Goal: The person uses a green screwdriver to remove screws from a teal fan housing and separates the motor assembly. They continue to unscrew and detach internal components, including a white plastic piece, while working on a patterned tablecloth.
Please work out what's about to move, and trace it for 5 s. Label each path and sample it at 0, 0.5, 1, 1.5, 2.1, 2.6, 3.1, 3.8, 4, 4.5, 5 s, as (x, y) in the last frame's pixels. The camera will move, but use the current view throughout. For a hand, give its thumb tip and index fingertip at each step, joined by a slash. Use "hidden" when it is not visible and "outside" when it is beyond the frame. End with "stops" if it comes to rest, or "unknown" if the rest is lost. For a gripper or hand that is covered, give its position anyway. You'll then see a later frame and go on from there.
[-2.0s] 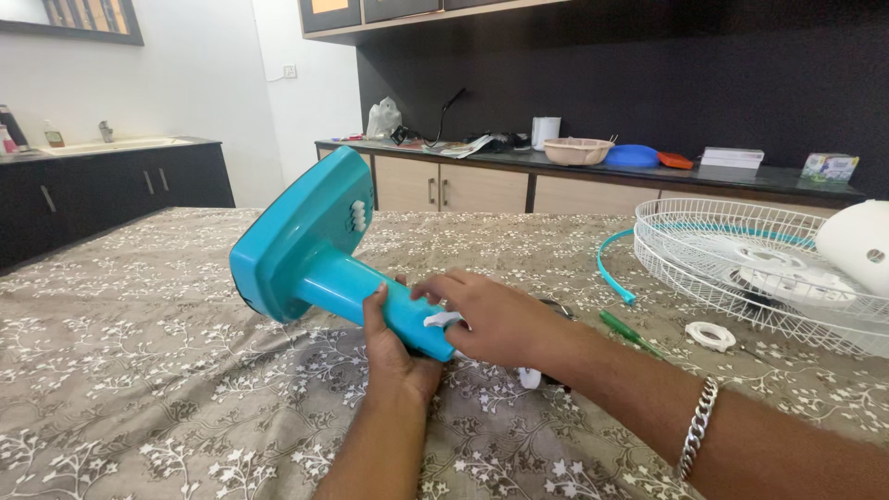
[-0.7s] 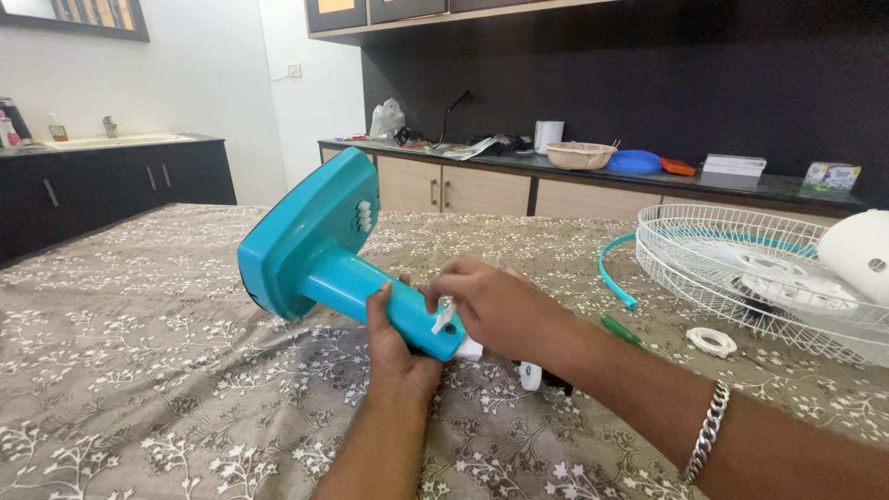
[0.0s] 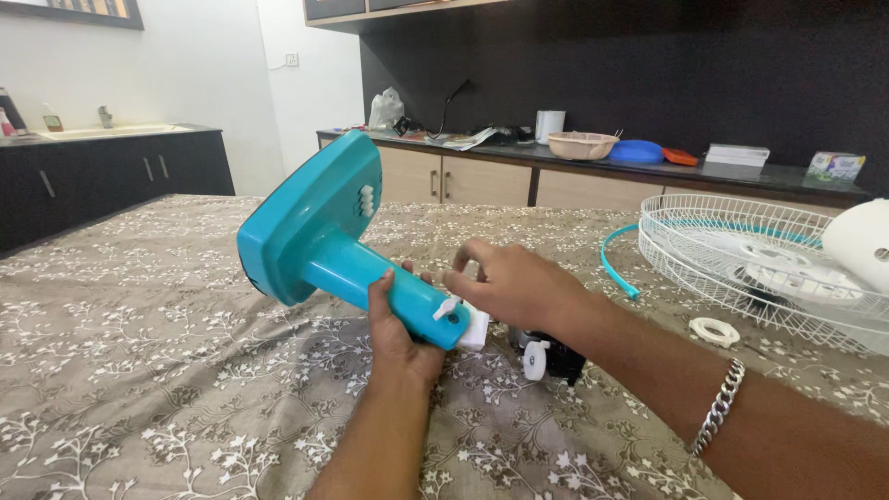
teal fan base housing: (331, 247) (333, 244) (328, 243) (329, 243) (324, 250) (326, 246) (324, 246) (335, 246) (336, 249) (346, 239) (363, 216)
white plastic wing knob: (446, 308) (436, 312) (441, 312) (440, 276) (613, 398) (679, 444) (815, 363) stops
green screwdriver: (636, 323) (636, 323) (636, 323) (636, 323) (636, 323) (636, 323) (636, 323) (633, 323) (617, 306) (547, 221) (491, 263)
left hand: (387, 272)/(405, 264) (390, 275)/(408, 265) (387, 275)/(407, 264) (387, 272)/(405, 261) (385, 275)/(398, 265) (386, 271)/(395, 264) (388, 272)/(396, 264) (365, 278)/(408, 292) (402, 271)/(419, 288) (435, 293)/(433, 290) (423, 270)/(434, 274)
right hand: (452, 285)/(466, 275) (453, 287)/(450, 270) (449, 305)/(430, 279) (463, 292)/(439, 281) (470, 427)/(467, 393) (703, 486)/(674, 463) (814, 366)/(801, 361) (630, 321)/(636, 314) (606, 320)/(610, 308) (548, 221)/(545, 217) (480, 279)/(484, 264)

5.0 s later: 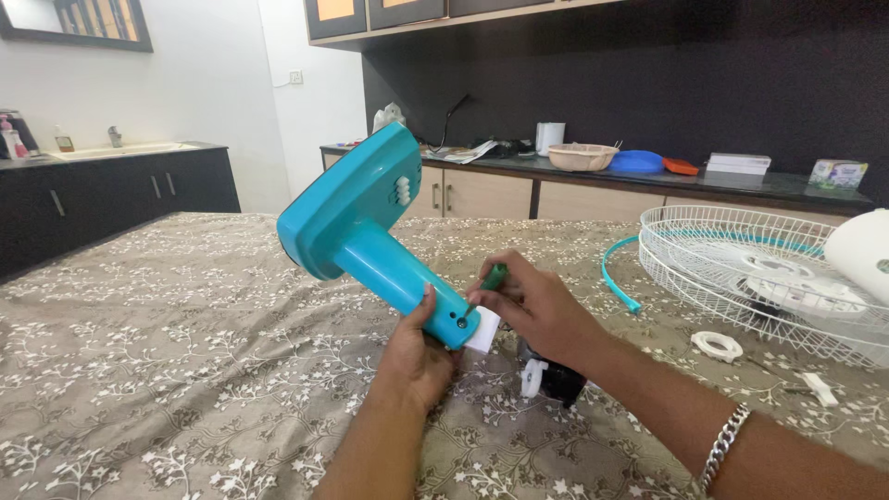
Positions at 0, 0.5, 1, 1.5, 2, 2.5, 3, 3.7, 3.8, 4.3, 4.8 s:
green screwdriver: (489, 285) (499, 287) (503, 285) (493, 285) (490, 291) (478, 299) (469, 305) (473, 303) (472, 306) (459, 304) (468, 284)
black fan motor assembly: (557, 375) (558, 382) (558, 383) (556, 377) (561, 372) (573, 337) (561, 346) (566, 343) (567, 342) (562, 345) (557, 371)
left hand: (425, 289)/(437, 293) (425, 287)/(431, 286) (454, 303)/(436, 289) (448, 294)/(450, 293) stops
right hand: (481, 298)/(485, 283) (490, 296)/(499, 277) (495, 297)/(504, 254) (487, 288)/(478, 259) (486, 297)/(477, 274) (494, 256)/(491, 268) (490, 233)/(500, 276) (503, 243)/(485, 279) (500, 245)/(493, 283) (458, 261)/(446, 274) (468, 284)/(451, 250)

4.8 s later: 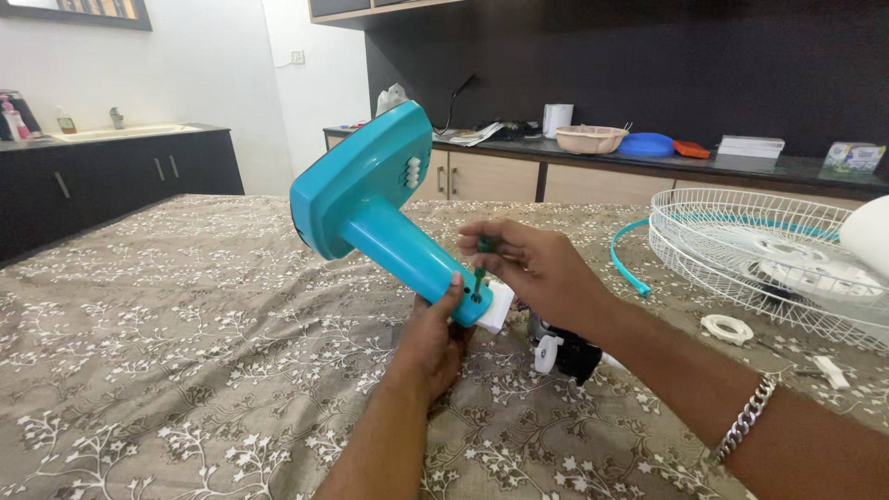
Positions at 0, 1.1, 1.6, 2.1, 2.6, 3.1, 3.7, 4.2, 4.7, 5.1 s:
teal fan base housing: (375, 215) (367, 212) (368, 216) (372, 209) (372, 211) (375, 213) (381, 211) (379, 213) (382, 233) (387, 241)
green screwdriver: (483, 258) (514, 264) (513, 255) (516, 256) (507, 267) (513, 269) (509, 266) (510, 264) (505, 262) (541, 237)
left hand: (455, 277)/(449, 268) (471, 278)/(455, 270) (471, 279)/(451, 270) (473, 281)/(449, 268) (474, 280)/(446, 269) (473, 283)/(448, 273) (473, 281)/(448, 273) (472, 279)/(450, 272) (465, 277)/(455, 275) (465, 273)/(474, 291)
right hand: (479, 261)/(462, 227) (508, 268)/(503, 243) (514, 266)/(511, 226) (520, 267)/(514, 235) (508, 281)/(502, 249) (506, 276)/(504, 246) (514, 275)/(507, 243) (500, 282)/(502, 249) (490, 280)/(490, 228) (543, 218)/(531, 220)

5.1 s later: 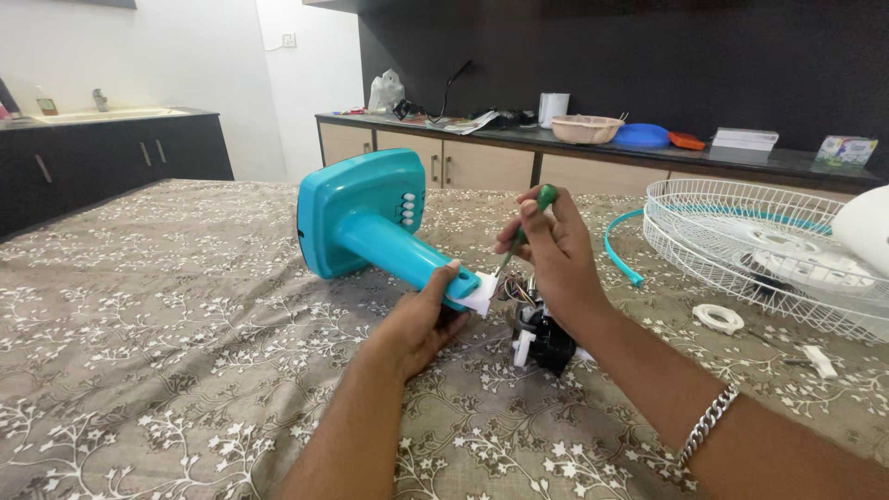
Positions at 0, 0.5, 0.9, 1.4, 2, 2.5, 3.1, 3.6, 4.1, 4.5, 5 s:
teal fan base housing: (372, 229) (371, 234) (365, 223) (353, 189) (359, 228) (348, 231) (356, 230) (353, 228) (353, 232) stops
green screwdriver: (528, 225) (496, 237) (505, 238) (505, 239) (495, 231) (525, 212) (493, 200) (471, 252) (460, 242) (526, 216) (573, 244)
metal bolt: hidden hidden hidden hidden hidden hidden hidden hidden (461, 269) (513, 249) (526, 264)
small metal nut: hidden hidden hidden hidden hidden hidden hidden hidden hidden (396, 266) (498, 269)
left hand: (452, 262)/(461, 281) (451, 266)/(466, 292) (452, 273)/(465, 291) (454, 270)/(460, 291) (452, 262)/(464, 292) (448, 262)/(453, 296) (451, 264)/(458, 286) (441, 257)/(452, 272) (440, 264)/(443, 294) (353, 207)/(399, 235) (420, 227)/(491, 213)
right hand: (531, 205)/(519, 208) (487, 239)/(492, 231) (498, 240)/(506, 213) (498, 262)/(507, 212) (483, 243)/(487, 200) (520, 203)/(516, 198) (482, 220)/(477, 216) (462, 277)/(461, 261) (460, 258)/(481, 251) (508, 228)/(515, 249) (542, 261)/(543, 249)

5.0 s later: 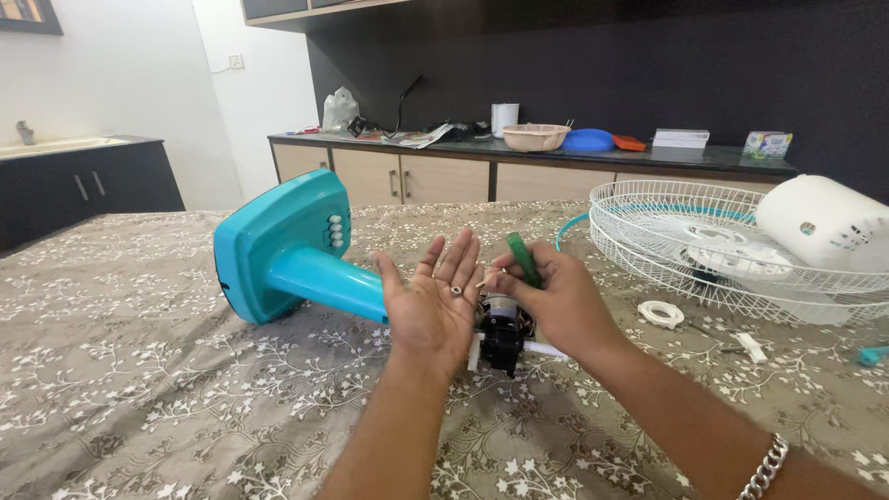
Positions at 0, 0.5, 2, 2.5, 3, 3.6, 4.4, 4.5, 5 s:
green screwdriver: (525, 261) (495, 261) (479, 280) (490, 269) (503, 261) (505, 258) (521, 247) (526, 243) (520, 253)
metal bolt: (482, 283) (461, 288) hidden hidden (465, 263) (474, 263) (480, 265) (487, 260) (492, 263)
left hand: (374, 254)/(445, 235) (380, 252)/(446, 235) (381, 248)/(440, 234) (446, 242)/(442, 230) (455, 260)/(444, 244) (461, 263)/(441, 246) (481, 279)/(457, 237) (480, 277)/(459, 238) (484, 270)/(486, 262)
right hand: (496, 280)/(497, 268) (474, 280)/(477, 271) (468, 293)/(463, 267) (466, 270)/(480, 303) (480, 259)/(493, 290) (482, 261)/(495, 284) (495, 247)/(489, 275) (496, 243)/(498, 276) (498, 260)/(499, 280)

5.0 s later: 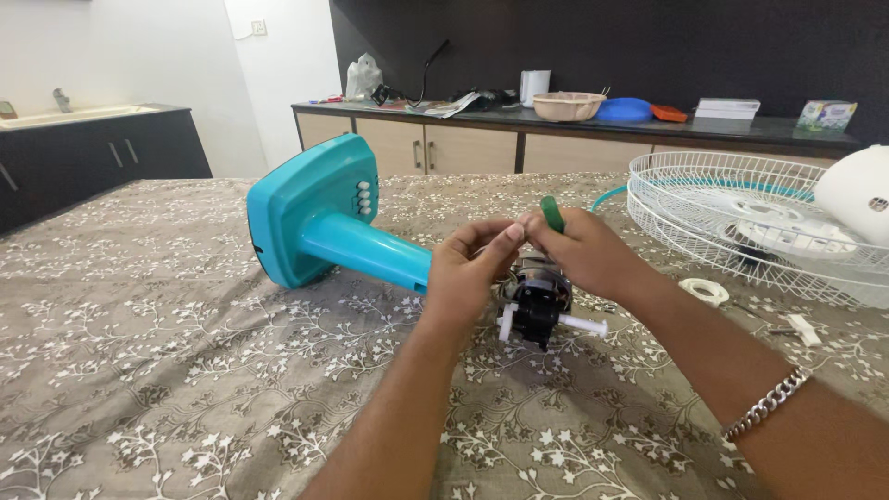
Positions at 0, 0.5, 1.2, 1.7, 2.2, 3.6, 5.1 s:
green screwdriver: (553, 217) (552, 220) (558, 202) (553, 209) (566, 196) (555, 210) (552, 217)
left hand: (514, 233)/(515, 226) (501, 231)/(501, 224) (498, 222)/(497, 215) (494, 223)/(494, 219) (498, 219)/(498, 215) (498, 224)/(500, 220) (502, 231)/(497, 251)
right hand: (529, 222)/(529, 245) (518, 228)/(534, 214) (524, 206)/(533, 195) (515, 241)/(527, 206) (525, 215)/(545, 201) (523, 225)/(521, 228) (523, 231)/(519, 241)

